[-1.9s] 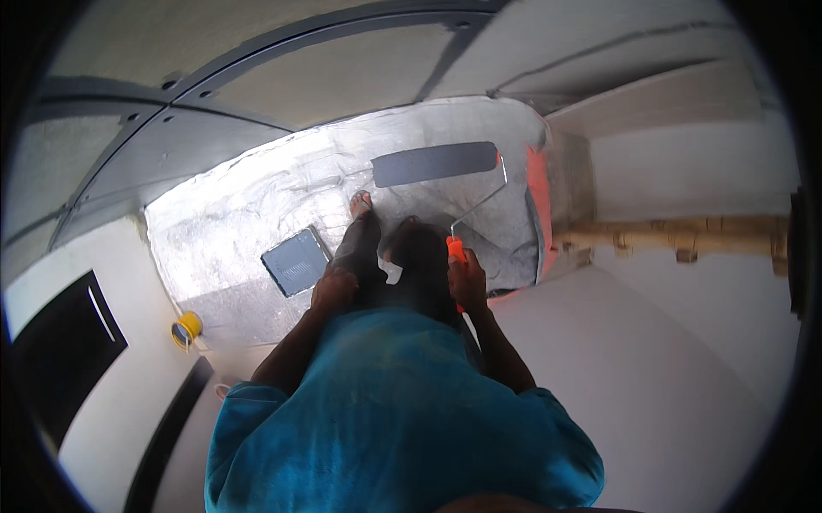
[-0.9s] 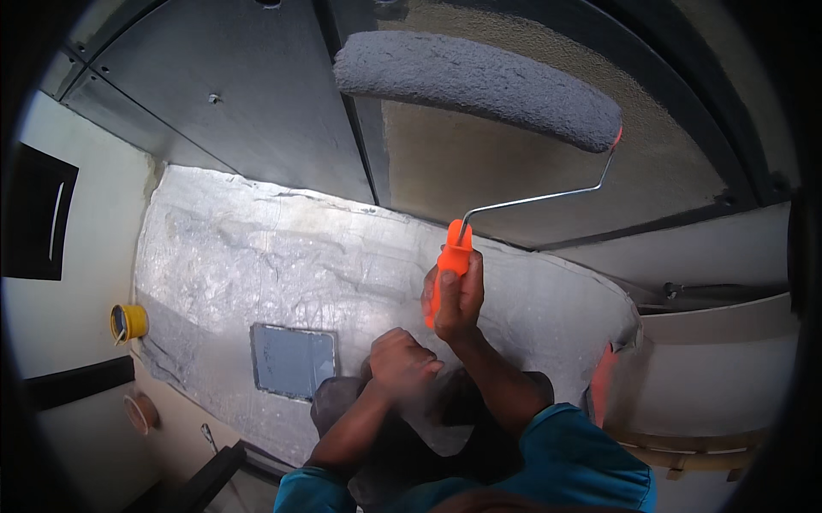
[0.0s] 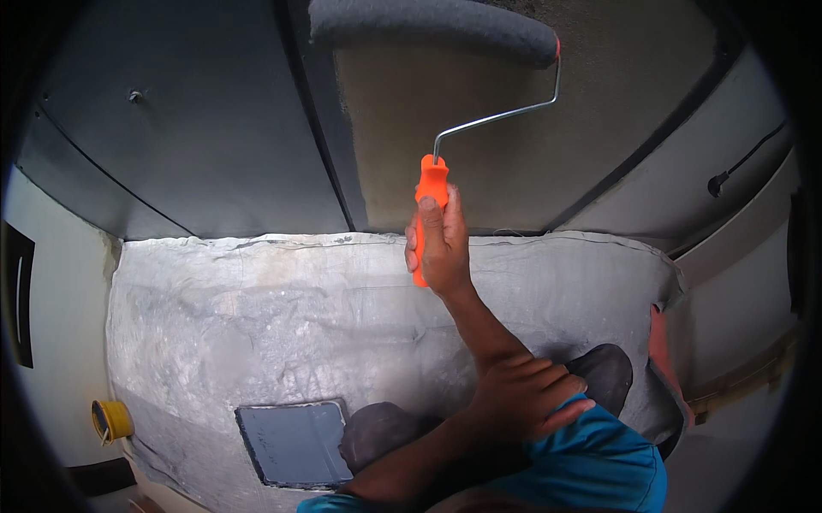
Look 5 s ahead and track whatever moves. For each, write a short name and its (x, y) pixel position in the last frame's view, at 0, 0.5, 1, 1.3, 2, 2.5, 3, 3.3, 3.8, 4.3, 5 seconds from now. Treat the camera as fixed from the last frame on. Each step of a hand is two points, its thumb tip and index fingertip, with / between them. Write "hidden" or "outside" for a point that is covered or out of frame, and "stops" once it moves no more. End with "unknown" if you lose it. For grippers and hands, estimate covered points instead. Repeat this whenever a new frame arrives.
paint roller with orange handle: (452, 130) (430, 243) (423, 267) (421, 265) (427, 231) (445, 103) outside (474, 139) (459, 245) (446, 265) (507, 194)
left hand: (587, 405)/(575, 390) (574, 428)/(564, 408) (566, 410)/(550, 398) (565, 407)/(548, 395) (567, 402)/(552, 387) (536, 396)/(515, 384) (526, 385)/(509, 376) (538, 411)/(517, 401) (559, 403)/(539, 392) (574, 396)/(559, 384) (563, 374)/(556, 368)
right hand: (428, 194)/(415, 190) (418, 283)/(412, 289) (414, 292)/(412, 301) (411, 292)/(410, 302) (408, 279)/(404, 282) (409, 176)/(409, 171) (467, 43)/(446, 59) (466, 200)/(446, 205) (450, 286)/(440, 294) (440, 286)/(435, 296) (493, 248)/(479, 247)

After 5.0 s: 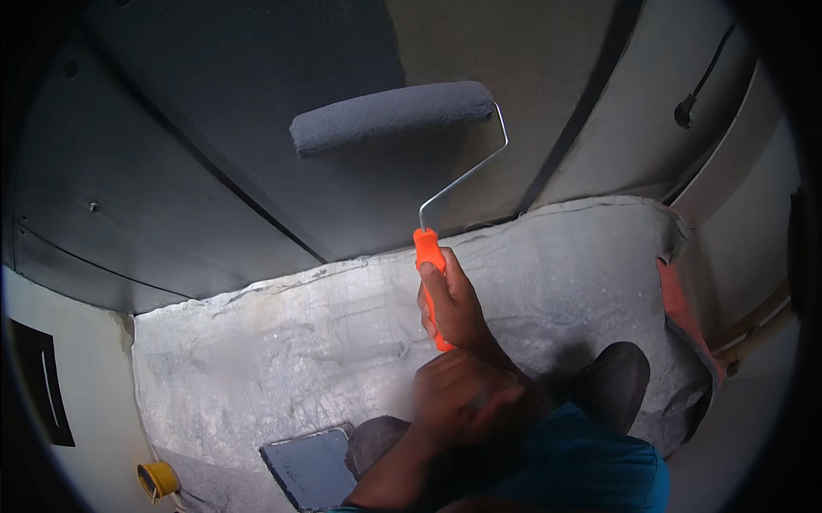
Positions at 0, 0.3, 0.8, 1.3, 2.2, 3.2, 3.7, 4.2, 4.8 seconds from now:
paint roller with orange handle: (428, 201) (421, 111) outside (459, 105) (458, 265) (439, 275) (443, 273) (449, 227) (447, 21)
left hand: (516, 386)/(506, 381) (499, 369)/(488, 370) (471, 342)/(467, 347) (491, 357)/(484, 361) (423, 436)/(429, 392) (458, 419)/(452, 381) (478, 380)/(467, 372) (457, 361)/(458, 365) (426, 325)/(433, 338)
right hand: (423, 263)/(415, 262) (416, 186)/(402, 194) (427, 71)/(405, 94) (464, 175)/(438, 185) (455, 288)/(453, 299) (454, 289)/(450, 305) (458, 283)/(454, 300) (475, 251)/(459, 268) (492, 63)/(463, 102)

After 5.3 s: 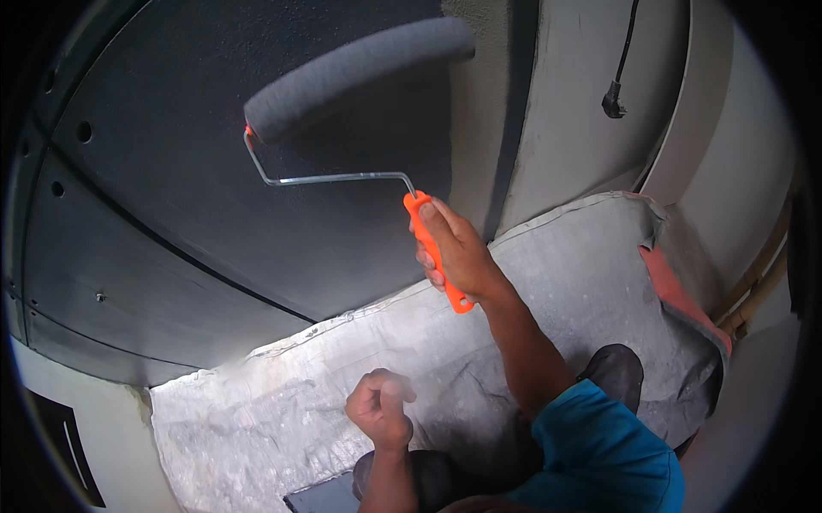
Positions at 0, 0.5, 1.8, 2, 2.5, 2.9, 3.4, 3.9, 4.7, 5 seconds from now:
paint roller with orange handle: (383, 176) (428, 287) (434, 216) (427, 173) (408, 52) (403, 44) (451, 238) (461, 290) (460, 284) (461, 263)
left hand: (387, 380)/(400, 386) (396, 389)/(402, 393) (411, 395)/(417, 404) (403, 393)/(410, 401) (337, 414)/(341, 424) (346, 436)/(339, 439) (359, 419)/(353, 422) (363, 426)/(359, 428) (363, 424)/(358, 428) (359, 419)/(354, 424)
right hand: (424, 202)/(414, 233) (454, 300)/(451, 322) (470, 239)/(454, 263) (470, 199)/(449, 229) (464, 89)/(444, 138) (461, 79)/(437, 128) (488, 256)/(473, 280) (477, 296)/(476, 318) (476, 296)/(478, 316) (485, 278)/(479, 304)

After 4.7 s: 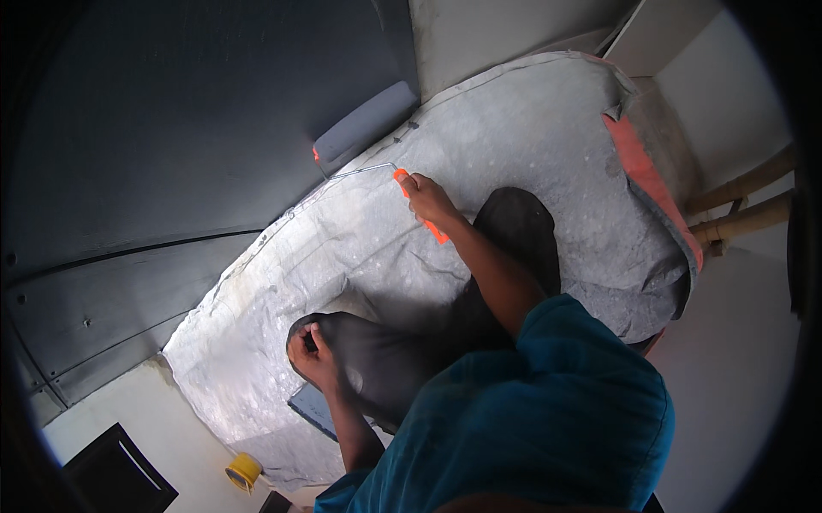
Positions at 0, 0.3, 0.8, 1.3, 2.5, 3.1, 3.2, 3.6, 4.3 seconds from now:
paint roller with orange handle: (381, 165) (364, 152) (311, 79) outside (378, 153) (401, 198) (404, 205) (345, 208) (261, 237)
left hand: (313, 327)/(311, 330) (309, 322)/(307, 327) (306, 320)/(305, 326) (303, 317)/(304, 322) (307, 320)/(306, 327) (312, 324)/(308, 328) (311, 324)/(308, 328) (307, 339)/(304, 343) (304, 347)/(303, 351)
right hand: (399, 176)/(406, 196) (392, 165)/(394, 191) (362, 95)/(353, 128) outside/(291, 49) (406, 163)/(406, 186) (417, 225)/(424, 215) (412, 248)/(417, 225) (350, 236)/(358, 237) (276, 269)/(283, 268)

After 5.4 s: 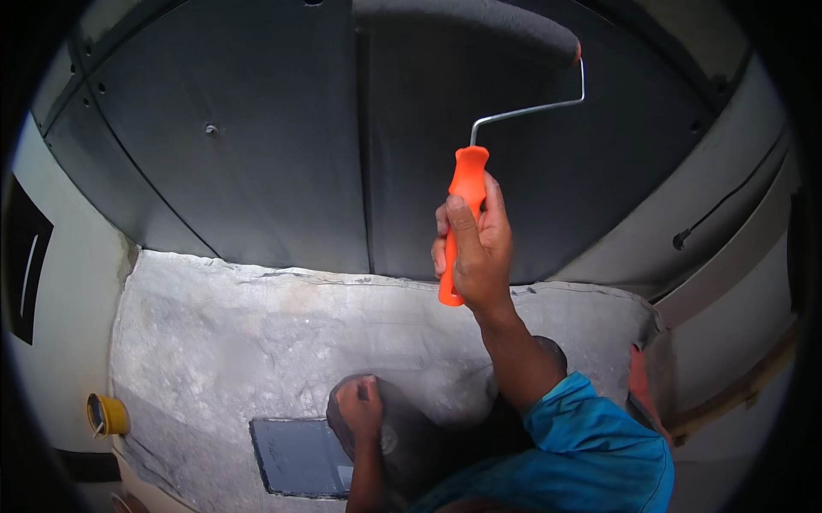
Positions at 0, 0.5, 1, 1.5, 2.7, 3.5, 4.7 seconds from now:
paint roller with orange handle: (484, 121) (465, 154) (427, 275) (414, 305) (471, 282) (568, 55) hidden
left hand: (372, 380)/(367, 384) (372, 378)/(369, 382) (369, 393)/(365, 394) (366, 401)/(363, 404) (374, 382)/(368, 388) outside (322, 461)/(307, 457)
right hand: (454, 194)/(453, 167) (434, 220)/(436, 197) (407, 316)/(411, 302) (400, 327)/(400, 329) (461, 344)/(452, 323) (584, 99)/(542, 105) unknown

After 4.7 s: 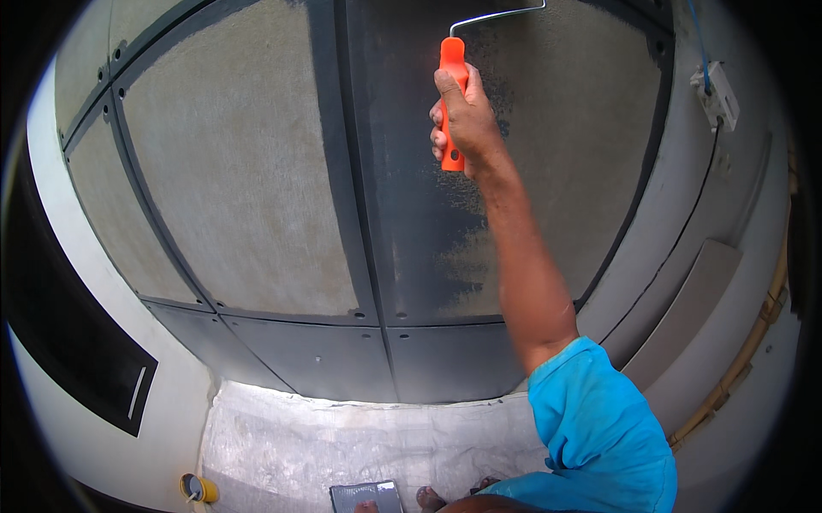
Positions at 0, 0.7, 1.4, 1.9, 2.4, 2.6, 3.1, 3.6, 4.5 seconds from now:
paint roller with orange handle: (461, 23) (453, 127) (444, 325) (438, 367) (443, 341) (464, 357) (475, 348) (464, 372) (486, 296)
left hand: (377, 497)/(368, 499) (370, 507)/(369, 511) outside outside (365, 500)/(365, 503) (361, 487)/(360, 491) (355, 509)/outside outside (370, 511)/outside
right hand: (438, 79)/(442, 75) (431, 185)/(436, 174) (429, 362)/(433, 353) (426, 393)/(427, 393) (431, 376)/(429, 372) (446, 387)/(442, 379) (469, 381)/(461, 380) (460, 397)/(453, 400) (480, 334)/(469, 333)

